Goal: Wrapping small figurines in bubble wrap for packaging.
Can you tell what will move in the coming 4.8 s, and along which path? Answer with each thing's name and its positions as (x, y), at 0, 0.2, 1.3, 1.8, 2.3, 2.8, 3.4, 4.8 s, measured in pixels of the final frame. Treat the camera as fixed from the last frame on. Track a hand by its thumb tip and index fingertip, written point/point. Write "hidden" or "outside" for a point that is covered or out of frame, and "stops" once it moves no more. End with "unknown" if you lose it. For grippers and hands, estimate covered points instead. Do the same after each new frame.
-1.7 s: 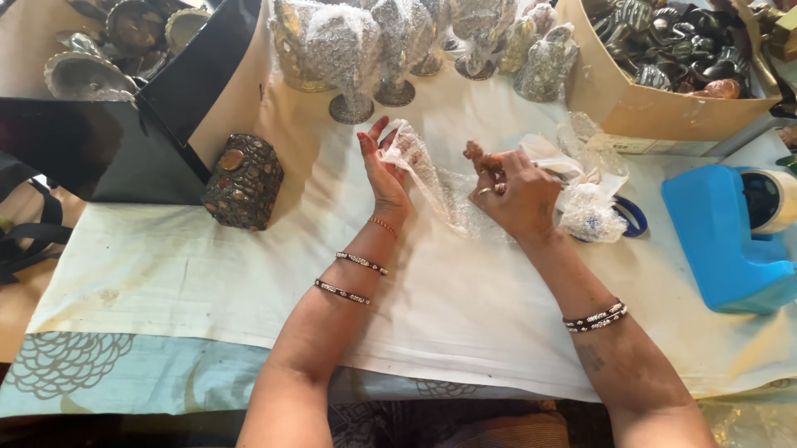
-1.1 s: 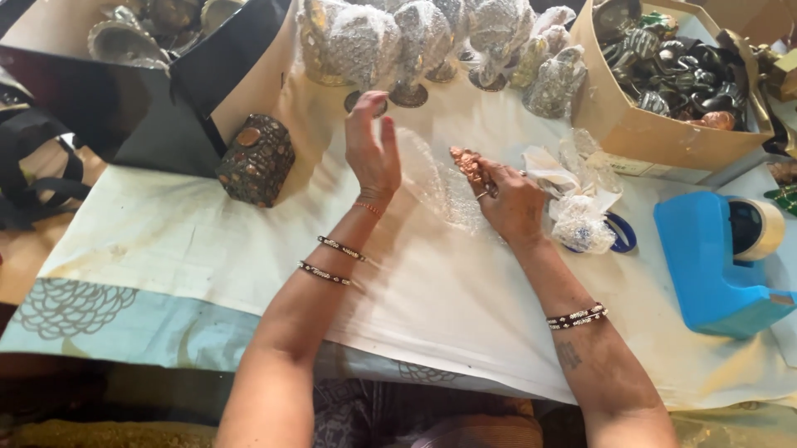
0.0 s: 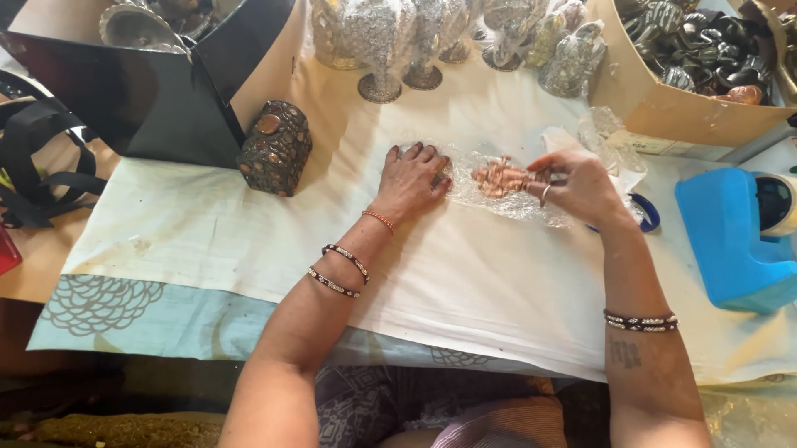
small copper figurine: (501, 180) (503, 184) (523, 188) (503, 172) (519, 188) (512, 187) (511, 191) (518, 193)
clear bubble wrap sheet: (479, 189) (471, 184) (510, 195) (496, 164) (513, 180) stops
left hand: (447, 183)/(445, 160) (449, 166)/(437, 135) (529, 162)/(532, 159) (556, 151)/(538, 161) (476, 213)/(505, 187) (498, 209)/(478, 198) (489, 203)/(478, 201) (501, 212)/(509, 203)
right hand: (527, 189)/(530, 171) (525, 200)/(529, 181) (516, 202)/(532, 150) (545, 177)/(533, 147) (537, 182)/(525, 174) stops

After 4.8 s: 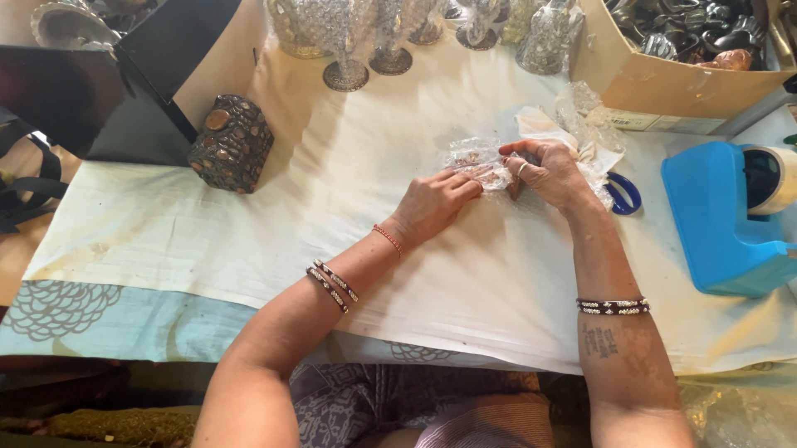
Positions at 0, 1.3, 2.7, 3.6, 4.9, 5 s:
small copper figurine: (489, 175) (483, 176) (477, 169) (463, 161) (462, 172) (460, 176)
clear bubble wrap sheet: (479, 167) (482, 179) (485, 181) (477, 178) (468, 177) (467, 180)
left hand: (472, 197)/(479, 186) (475, 204)/(463, 140) (477, 190)/(478, 128) (474, 160)/(471, 146) (458, 154)/(460, 150) (459, 154)/(461, 134)
right hand: (508, 160)/(501, 155) (506, 175)/(501, 151) (500, 166)/(491, 142) (487, 164)/(491, 149) (491, 172)/(470, 158) (494, 173)/(472, 160)

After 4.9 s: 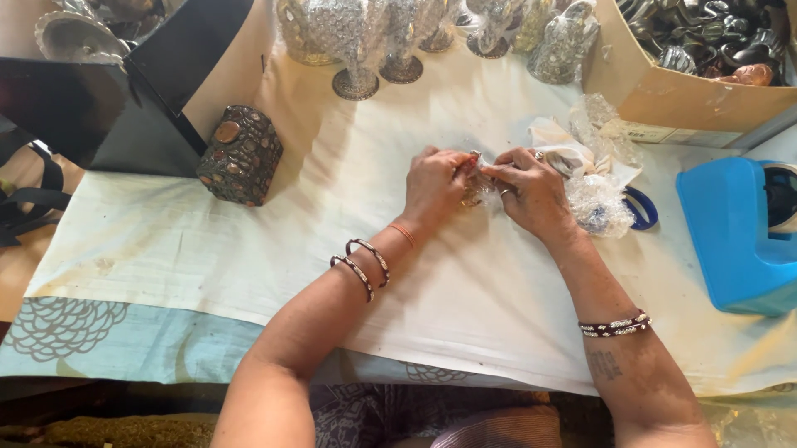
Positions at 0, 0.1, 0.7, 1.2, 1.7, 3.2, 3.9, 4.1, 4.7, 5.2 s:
left hand: (470, 165)/(473, 161) (471, 165)/(474, 144) (476, 173)/(479, 168) (471, 167)/(477, 162) (483, 178)/(489, 165) (480, 164)/(477, 158) (479, 166)/(479, 162) (477, 165)/(477, 162) (488, 189)/(490, 179) (488, 206)/(483, 153)
right hand: (505, 184)/(484, 170) (508, 185)/(486, 172) (530, 176)/(524, 144) (501, 187)/(499, 160) (504, 188)/(504, 167) (492, 204)/(493, 184) (487, 206)/(488, 164) (492, 191)/(491, 177) (494, 198)/(500, 169) (498, 189)/(499, 164)

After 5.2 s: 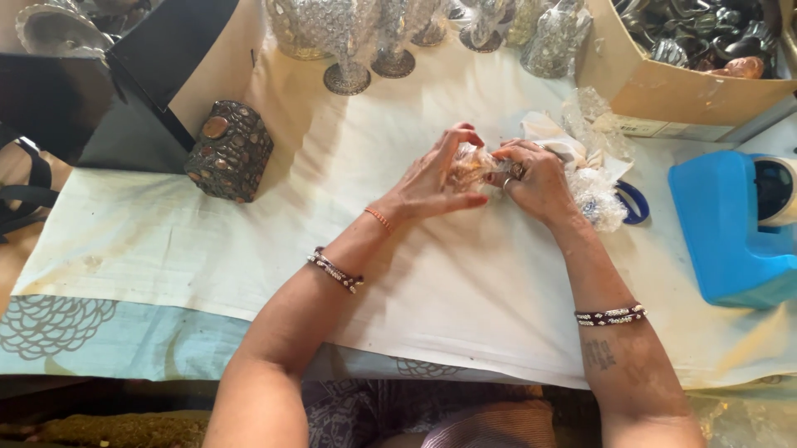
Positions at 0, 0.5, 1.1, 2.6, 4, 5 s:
small copper figurine: (479, 169) (487, 159) (475, 157) (504, 135) (453, 169) (464, 165)
clear bubble wrap sheet: (474, 167) (480, 155) (463, 148) (492, 125) (431, 129) (505, 127)
left hand: (483, 197)/(477, 143) (465, 167)/(466, 152) (455, 133)/(450, 102) (489, 183)/(501, 171) (427, 125)/(435, 137) (476, 171)/(451, 125)
right hand: (494, 181)/(494, 155) (493, 169)/(495, 146) (485, 166)/(494, 150) (514, 154)/(490, 142) (486, 168)/(492, 138) (509, 160)/(501, 160)

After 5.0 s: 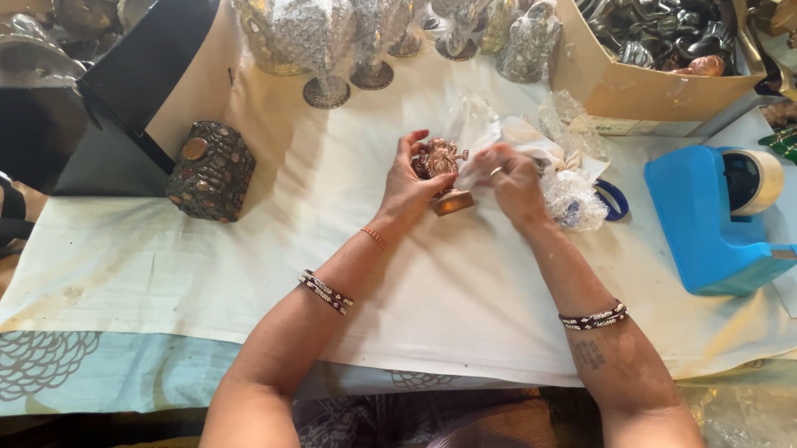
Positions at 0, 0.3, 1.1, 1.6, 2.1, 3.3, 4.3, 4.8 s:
small copper figurine: (442, 171) (436, 168) (440, 157) (525, 106) (445, 155) (452, 158) stops
clear bubble wrap sheet: (477, 134) (564, 130) (495, 144) stops
small bubble wrap piece: hidden hidden hidden hidden hidden hidden (706, 348) (537, 260)
long bubble wrap strip: hidden hidden hidden hidden hidden outside (768, 327) (720, 315)
left hand: (454, 175)/(428, 132) (434, 167)/(406, 129) (431, 160)/(410, 129) (441, 153)/(439, 137) (445, 160)/(431, 127) (449, 156)/(438, 121) (549, 263)/(561, 212) (534, 231)/(543, 221)
right hand: (486, 164)/(478, 164) (612, 135)/(623, 108) (437, 217)/(453, 143) (500, 147)/(502, 122) (430, 217)/(444, 156) outside outside/(767, 311) (612, 314)/(628, 299)

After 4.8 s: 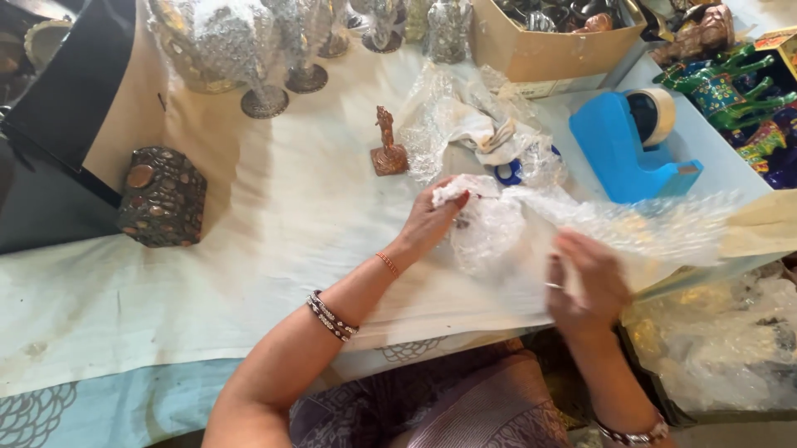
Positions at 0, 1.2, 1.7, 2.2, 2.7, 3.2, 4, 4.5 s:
crumpled bubble wrap wad: (539, 162) (539, 162) (539, 162) (539, 162) (539, 162) (524, 165) (553, 83) (728, 176)
long bubble wrap strip: (629, 230) hidden hidden (688, 105) (548, 84) (543, 97) stops
left hand: (471, 198)/(477, 187) (459, 214)/(473, 187) (452, 200)/(450, 180) (456, 209)/(457, 187) (457, 214)/(459, 197) stops

